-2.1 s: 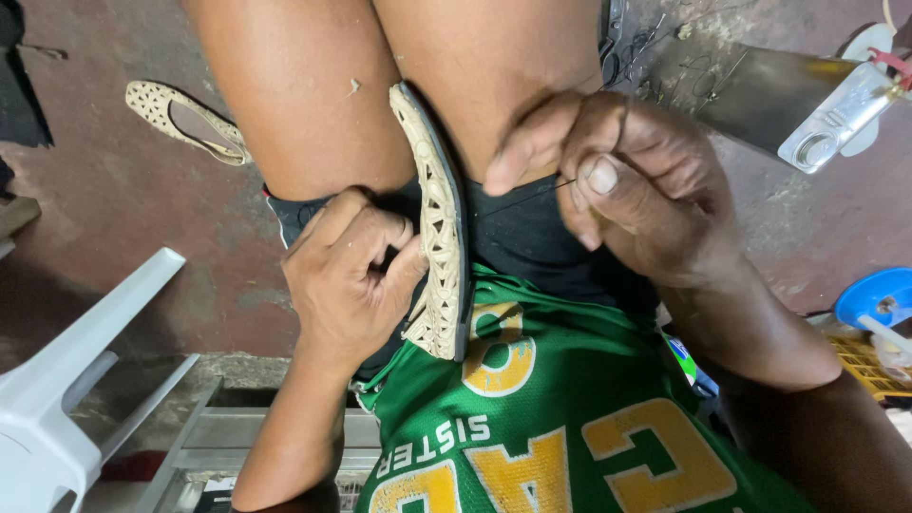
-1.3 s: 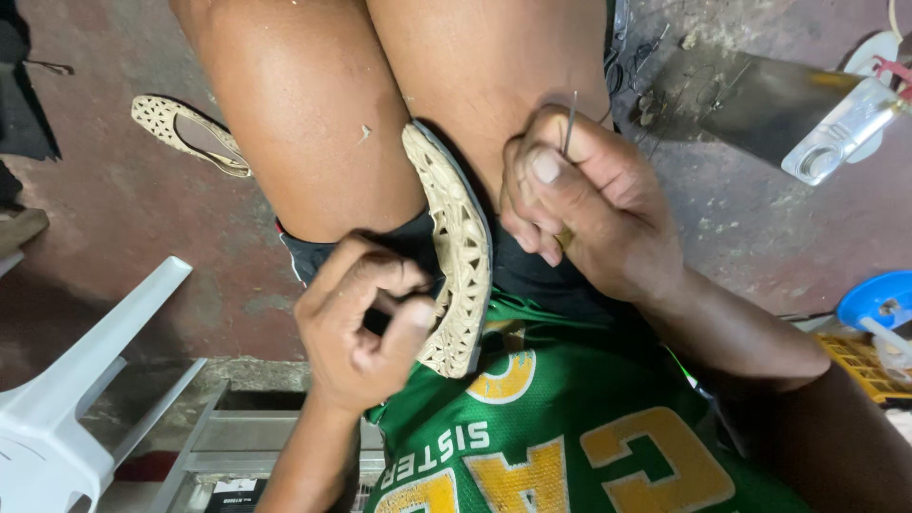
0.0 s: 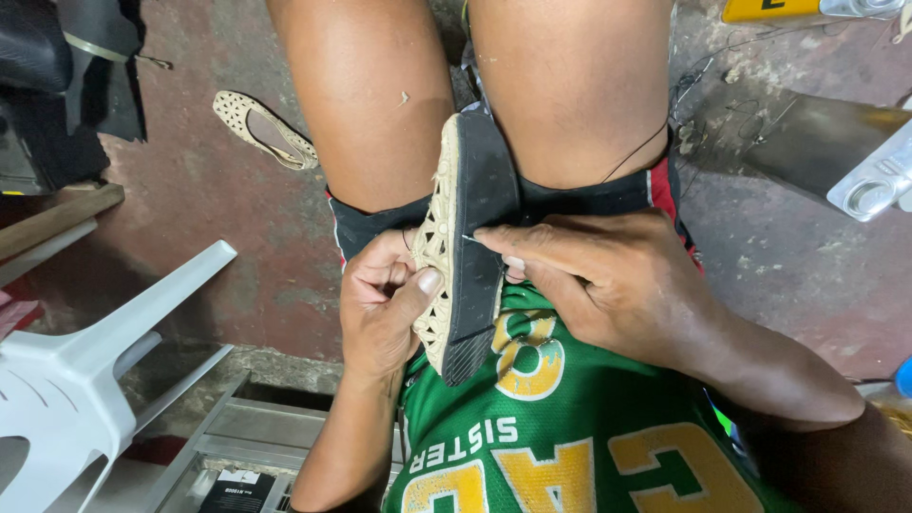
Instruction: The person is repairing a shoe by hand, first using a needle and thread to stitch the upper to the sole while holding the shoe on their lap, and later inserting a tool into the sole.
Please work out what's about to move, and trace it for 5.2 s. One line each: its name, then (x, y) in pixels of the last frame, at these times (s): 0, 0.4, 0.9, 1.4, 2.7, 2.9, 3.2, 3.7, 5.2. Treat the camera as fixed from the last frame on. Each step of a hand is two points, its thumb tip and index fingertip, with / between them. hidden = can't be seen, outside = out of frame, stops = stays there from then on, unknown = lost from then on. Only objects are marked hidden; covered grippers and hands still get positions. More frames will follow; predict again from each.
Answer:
beige cutout flat shoe with black sole: (467, 245) (464, 235) (462, 227) (470, 228) (472, 237) (471, 237) (473, 235) (475, 232) (482, 210)
stitching awl with wooden handle: (493, 247) (497, 232) (483, 222) (559, 208) (516, 218) (507, 218) (505, 217) (503, 217) hidden
black thread: (634, 154) (621, 152) hidden hidden hidden hidden hidden hidden (538, 205)
left hand: (437, 272)/(438, 244) (463, 272)/(451, 250) (475, 270)/(460, 248) (355, 262)/(370, 271) (446, 225)/(470, 214) (446, 229)/(463, 215) (459, 231)/(466, 214) (446, 221)/(465, 215) (515, 260)/(441, 195)
right hand: (528, 264)/(492, 228) (519, 236)/(489, 219) (505, 219)/(492, 213) (526, 214)/(514, 208) (525, 219)/(508, 207) (522, 219)/(508, 206) (524, 217)/(504, 205) (521, 213)/(507, 205) (529, 226)/(610, 207)

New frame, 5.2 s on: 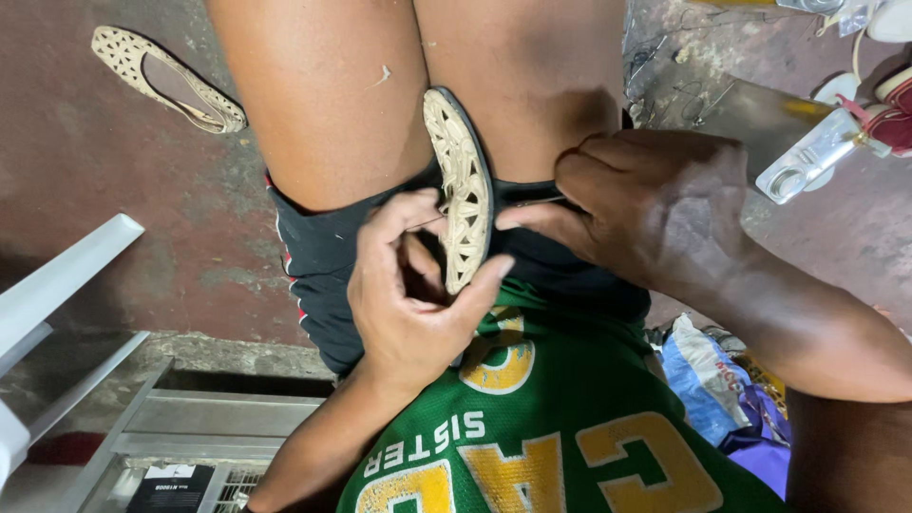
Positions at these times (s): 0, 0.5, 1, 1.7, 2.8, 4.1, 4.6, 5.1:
beige cutout flat shoe with black sole: (466, 207) (460, 174) (470, 224) (475, 217) (450, 231) (452, 231) (452, 234) (448, 227)
stitching awl with wooden handle: hidden hidden hidden hidden (598, 213) (517, 216) (569, 238) (496, 198)
black thread: (527, 201) (533, 200) (524, 246) (557, 148) (549, 152) (557, 148) (531, 164) (582, 142)
left hand: (501, 260)/(421, 190) (530, 263)/(496, 204) (479, 243)/(472, 198) (525, 273)/(506, 114) (384, 257)/(368, 205) (289, 244)/(267, 311) (432, 230)/(419, 215) (387, 224)/(366, 279)
right hand: (517, 224)/(601, 204) (561, 238)/(644, 220) (571, 343)/(574, 329) (767, 74)/(768, 68) (601, 192)/(593, 167) (440, 252)/(458, 145) (514, 287)/(555, 120) (443, 270)/(489, 165)

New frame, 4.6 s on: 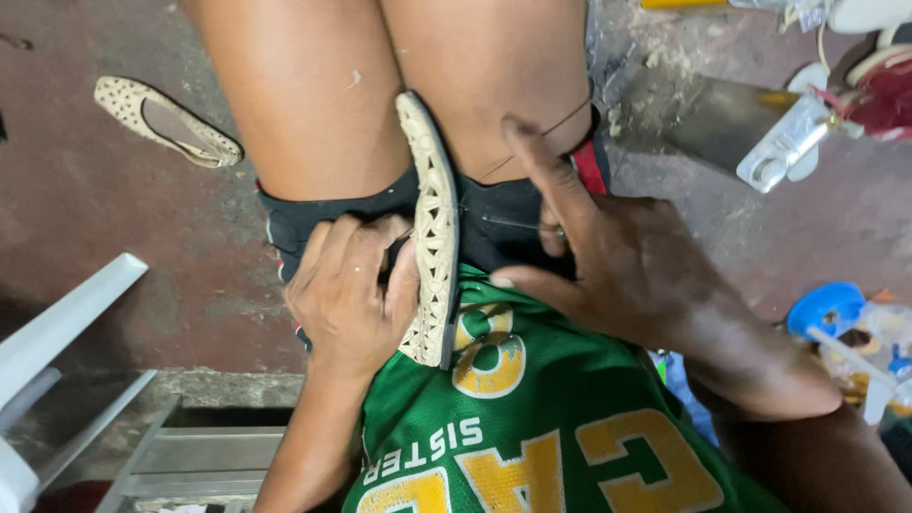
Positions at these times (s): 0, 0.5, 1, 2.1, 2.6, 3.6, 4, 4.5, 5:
beige cutout flat shoe with black sole: (435, 235) (429, 228) (437, 223) (453, 211) (407, 257) (415, 248) (434, 227) (425, 262) (374, 249)
stitching awl with wooden handle: (549, 229) (474, 196) (607, 117) (543, 125) (534, 235) (512, 253) (507, 224) (500, 260) (634, 134)
black thread: (506, 161) (553, 135) (512, 179) (589, 92) (613, 139) (598, 138) (597, 136) (596, 144) (533, 168)
left hand: (415, 233)/(401, 219) (370, 231)/(353, 286) (423, 215)/(405, 204) (484, 277)/(442, 203) (382, 320)/(383, 224) (428, 326)/(410, 247) (461, 313)/(437, 272) (411, 341)/(401, 235) (322, 322)/(336, 217)
right hand: (501, 283)/(524, 115) (428, 271)/(463, 165) (543, 167)/(543, 190) (524, 141)/(518, 175) (520, 237)/(501, 213) (491, 258)/(460, 226) (474, 248)/(477, 211) (490, 256)/(467, 241) (659, 160)/(644, 134)

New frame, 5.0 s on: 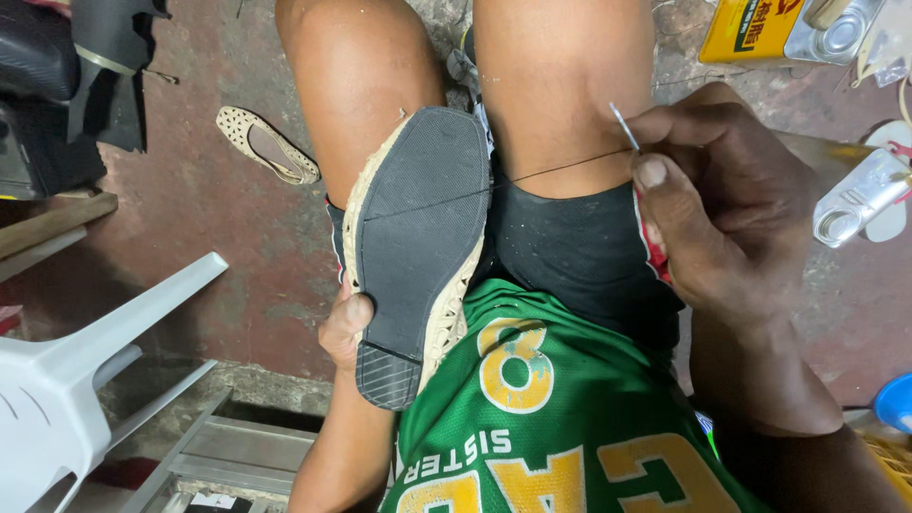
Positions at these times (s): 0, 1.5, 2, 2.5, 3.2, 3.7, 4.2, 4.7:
beige cutout flat shoe with black sole: (413, 249) (458, 253) (455, 246) (465, 226) (468, 209) (487, 236) stops
stitching awl with wooden handle: (634, 145) (486, 255) (494, 232) (494, 210) (543, 212) (577, 212) (576, 210) (571, 221)
black thread: (549, 171) (590, 162) (591, 158) (587, 151) (448, 219) (382, 250) (443, 223) (559, 161)
left hand: (361, 303)/(385, 221) (438, 321)/(440, 240) (460, 298)/(445, 234) (479, 287)/(461, 237) (481, 276)/(464, 215) (251, 259)/(250, 275) (409, 253)/(402, 252) (466, 229)/(491, 221)
right hand: (654, 166)/(643, 146) (504, 258)/(468, 230) (519, 246)/(481, 213) (516, 214)/(490, 194) (517, 197)/(504, 183) (562, 213)/(547, 199) (555, 216)/(543, 202) (546, 219)/(520, 204)

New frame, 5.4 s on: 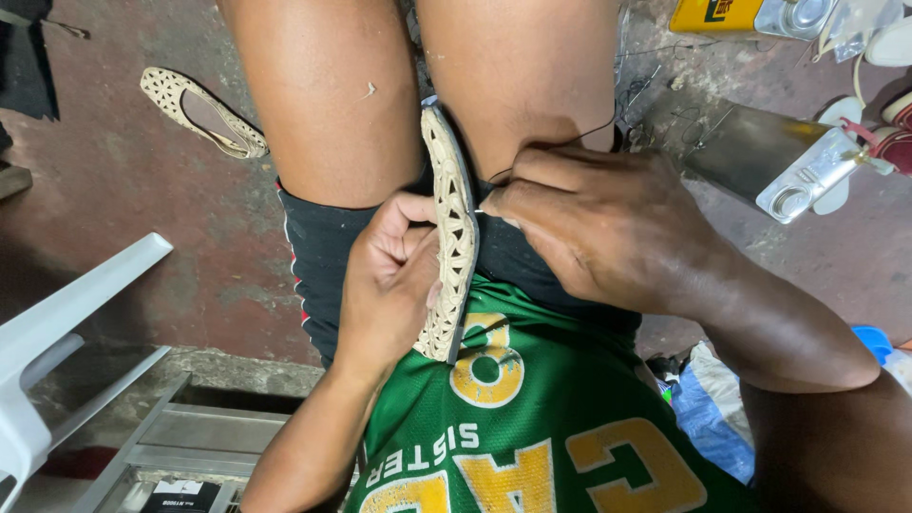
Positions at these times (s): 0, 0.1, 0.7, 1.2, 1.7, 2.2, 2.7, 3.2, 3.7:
beige cutout flat shoe with black sole: (455, 235) (458, 236) (455, 233) (447, 235) (450, 225) (446, 236) (444, 238) (442, 213) (439, 148)
stitching awl with wooden handle: (487, 212) (494, 208) (524, 207) (547, 201) (521, 206) (493, 211) (471, 218) (486, 209) hidden
black thread: (556, 145) (555, 146) (359, 242) (510, 167) (511, 162) (499, 172) (569, 139) (507, 173) (540, 145)
left hand: (448, 231)/(453, 224) (446, 241)/(450, 227) (247, 258)/(242, 260) (404, 252)/(389, 242) (425, 233)/(453, 215) (436, 229)/(448, 216) (436, 236)/(447, 228) (465, 258)/(384, 220) (515, 218)/(514, 196)
right hand: (517, 220)/(498, 201) (525, 219)/(508, 195) (546, 214)/(505, 191) (533, 207)/(503, 188) (525, 205)/(498, 190) (523, 214)/(496, 193) (487, 226)/(505, 211) (519, 204)/(580, 193) (550, 241)/(632, 211)

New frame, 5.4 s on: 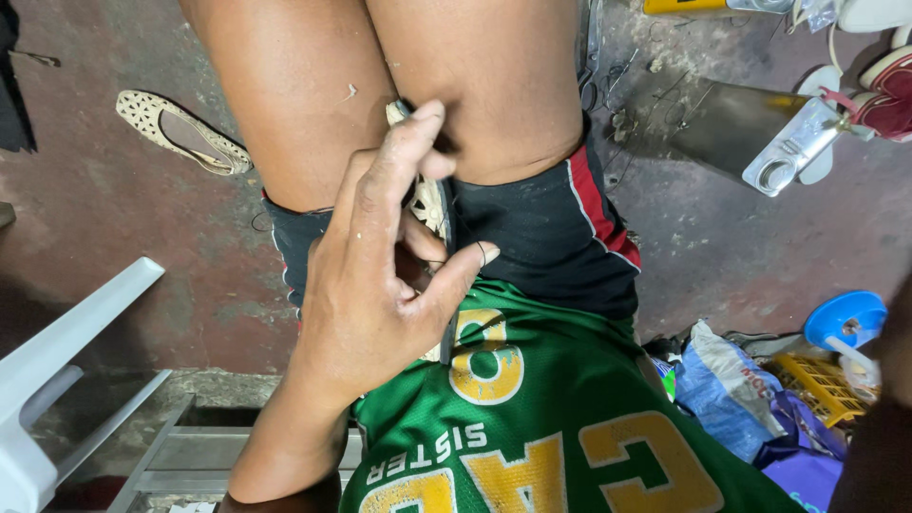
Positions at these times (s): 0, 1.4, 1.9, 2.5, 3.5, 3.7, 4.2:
beige cutout flat shoe with black sole: (432, 221) (430, 222) (433, 232) (444, 233) (449, 230) stops
stitching awl with wooden handle: hidden (496, 199) (469, 188) (583, 172) (540, 119) (531, 123) (538, 107)
black thread: (482, 254) (559, 137) (574, 145) (421, 249) (408, 224) (416, 238) (398, 267)
left hand: (480, 260)/(420, 115) (335, 250)/(317, 249) (406, 233)/(385, 262) (422, 230)/(398, 233) (420, 242)/(410, 234) (441, 232)/(413, 252) (443, 240)/(401, 270)

